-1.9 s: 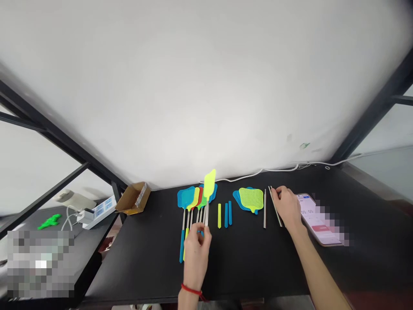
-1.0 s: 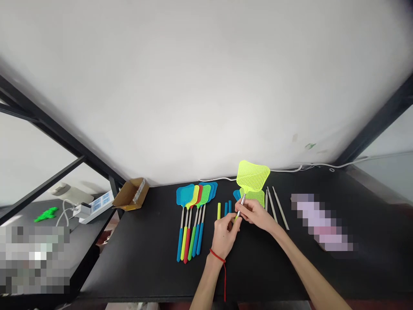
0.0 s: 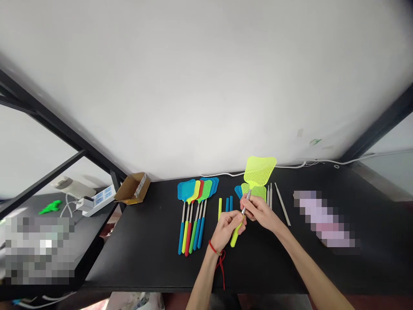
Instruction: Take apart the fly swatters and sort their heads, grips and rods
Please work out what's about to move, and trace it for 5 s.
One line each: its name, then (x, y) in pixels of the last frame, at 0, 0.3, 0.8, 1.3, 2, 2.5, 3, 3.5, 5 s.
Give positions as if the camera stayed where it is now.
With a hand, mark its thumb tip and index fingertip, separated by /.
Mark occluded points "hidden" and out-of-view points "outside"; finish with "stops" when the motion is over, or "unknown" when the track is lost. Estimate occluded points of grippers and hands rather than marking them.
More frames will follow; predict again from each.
yellow-green swatter head: (259, 171) (261, 171) (261, 171) (284, 163) (261, 165) (256, 166) (252, 167) (225, 184) (217, 186)
yellow-green swatter grip: (236, 233) (236, 233) (237, 232) (233, 235) (214, 207) (217, 208) (219, 207) hidden hidden
silver metal rod: (246, 203) (247, 203) (247, 202) (257, 202) (253, 210) (252, 211) (254, 213) (255, 229) (272, 212)
left hand: (242, 214)/(246, 226) (246, 215)/(246, 222) (243, 212)/(247, 226) (240, 219)/(241, 236) (217, 203)/(213, 200) (218, 203)/(216, 204) (219, 205)/(219, 206) (231, 199)/(232, 207) (229, 197)/(231, 206)
right hand: (242, 200)/(244, 210) (242, 199)/(244, 210) (244, 196)/(245, 209) (261, 185)/(262, 197) (250, 191)/(253, 204) (248, 192)/(252, 205) (246, 194)/(252, 207) (236, 212)/(251, 225) (259, 188)/(257, 197)

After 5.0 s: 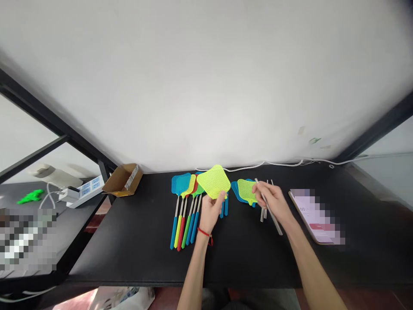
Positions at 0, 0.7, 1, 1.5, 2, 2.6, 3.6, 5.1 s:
yellow-green swatter head: (214, 181) (250, 191) stops
silver metal rod: (270, 209) (283, 202) stops
blue swatter head: (180, 183) (180, 183) (180, 183) (180, 183) (180, 183) (177, 170) (255, 167) (269, 161)
blue swatter grip: (174, 232) (174, 232) (174, 232) hidden hidden (171, 225) (233, 222) (206, 206)
silver metal rod: (177, 206) (177, 206) (177, 206) (177, 206) (177, 206) (174, 201) (243, 201) (251, 205)
left hand: (226, 193)/(227, 201) (251, 200)/(250, 214) (250, 200)/(249, 214) (172, 218)/(174, 220) (174, 217)/(174, 223) (176, 216)/(174, 219) (242, 213)/(243, 224) (208, 204)/(210, 205)
right hand: (258, 185)/(254, 193) (276, 187)/(277, 180) (274, 187)/(279, 182) (275, 188)/(278, 186) (274, 187)/(278, 186) (275, 186)/(279, 184) (239, 196)/(241, 207) (251, 189)/(252, 200)

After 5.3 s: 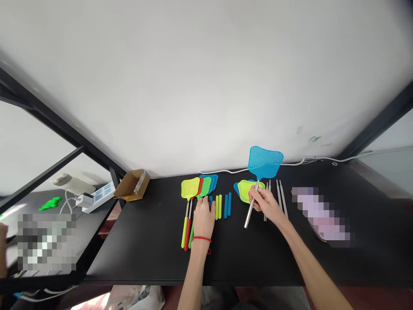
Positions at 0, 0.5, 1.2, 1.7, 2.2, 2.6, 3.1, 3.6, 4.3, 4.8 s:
blue swatter head: (265, 163) (261, 163) (248, 168) (221, 184) (219, 188) (217, 188) (217, 187) (193, 182) (245, 187) (246, 189)
blue swatter grip: (210, 201) (214, 203) (220, 203) hidden hidden hidden hidden (218, 205) stops
silver metal rod: (252, 206) (250, 207) (249, 213) (252, 227) (251, 228) (251, 229) (249, 226) (254, 233) (278, 210) (289, 200)
left hand: (212, 201)/(212, 198) (214, 207)/(213, 204) (217, 204)/(217, 201) (231, 196)/(235, 202) (230, 201)/(227, 208) (228, 200)/(223, 208) (229, 198)/(229, 207) (206, 191)/(206, 200) (251, 195)/(248, 209) (254, 196)/(249, 209)
right hand: (251, 190)/(253, 201) (248, 190)/(251, 202) (243, 195)/(248, 208) (233, 206)/(246, 224) (231, 206)/(237, 218) (231, 207)/(237, 219) (231, 206)/(232, 217) (233, 208)/(241, 220) unknown

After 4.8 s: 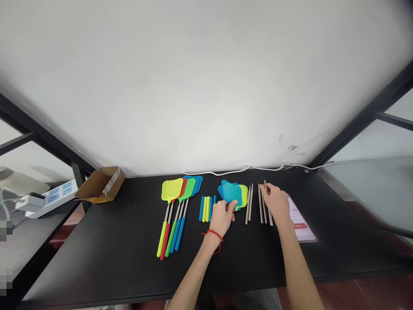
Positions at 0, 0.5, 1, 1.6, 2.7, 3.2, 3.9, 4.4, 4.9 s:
yellow-green swatter head: (172, 189) (172, 189) (172, 189) (171, 192) (157, 187) (193, 181) (211, 173) (235, 174) (235, 175)
yellow-green swatter grip: (162, 239) (162, 239) (162, 239) (162, 241) (153, 236) (184, 239) (209, 241) (212, 225) (213, 237)
silver metal rod: (167, 213) (167, 213) (167, 213) (166, 215) (156, 214) (190, 211) (212, 204) (224, 203) (225, 204)
smartphone with lit screen: (299, 219) (299, 219) (299, 219) (299, 219) (292, 218) (304, 220) (325, 224) stops
left hand: (237, 200)/(231, 214) (226, 199)/(221, 213) (165, 231)/(165, 236) (167, 228)/(168, 228) (157, 228)/(155, 232) (189, 228)/(189, 230) (212, 216)/(214, 220) (222, 213)/(225, 214) (224, 214)/(225, 225)
right hand: (261, 186)/(263, 190) (262, 190)/(265, 188) (261, 192)/(264, 191) (254, 189)/(255, 187) (286, 224)/(317, 215) unknown

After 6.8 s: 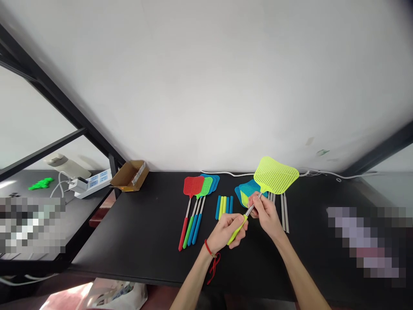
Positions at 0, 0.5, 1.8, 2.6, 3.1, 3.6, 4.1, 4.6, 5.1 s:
yellow-green swatter head: (276, 176) (292, 170) (256, 171) (230, 181) (226, 185) (225, 182) (224, 183) stops
yellow-green swatter grip: (236, 231) (210, 203) (217, 203) (215, 208) stops
silver metal rod: (253, 205) (261, 209) (259, 219) (260, 231) (254, 233) (254, 235) (256, 236) (254, 233) (253, 234)
left hand: (244, 216)/(247, 232) (214, 201)/(217, 198) (215, 203)/(217, 202) (244, 196)/(245, 202) (238, 197)/(234, 206) (235, 194)/(232, 208) (234, 194)/(233, 207) (235, 196)/(231, 209) (233, 194)/(226, 208)
right hand: (253, 197)/(251, 208) (268, 190)/(267, 201) (255, 194)/(257, 209) (242, 201)/(249, 217) (238, 205)/(242, 216) (238, 205)/(242, 217) (237, 206)/(242, 219) (237, 204)/(236, 216) (235, 205)/(239, 218)

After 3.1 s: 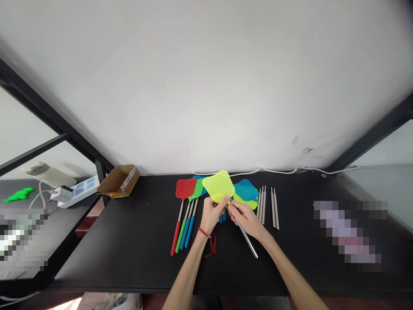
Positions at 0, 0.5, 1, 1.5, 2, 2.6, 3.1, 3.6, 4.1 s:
yellow-green swatter head: (218, 186) (218, 183) (216, 184) (215, 184) (214, 184) (211, 182) (211, 181) (244, 190) (242, 189)
silver metal rod: (245, 232) (245, 234) (247, 235) (245, 233) (244, 234) (243, 232) (259, 229) (292, 213) (281, 210)
left hand: (229, 197)/(225, 207) (226, 195)/(223, 209) (224, 195)/(224, 207) (225, 197)/(222, 210) (223, 195)/(217, 209) (216, 190)/(213, 205) (221, 192)/(216, 203) (253, 197)/(248, 210) (248, 197)/(244, 212)
right hand: (229, 205)/(233, 216) (228, 206)/(233, 217) (227, 207)/(233, 219) (228, 204)/(227, 217) (226, 206)/(230, 219) (225, 206)/(229, 220) (247, 202)/(249, 216) (288, 192)/(284, 198) (281, 196)/(284, 187)

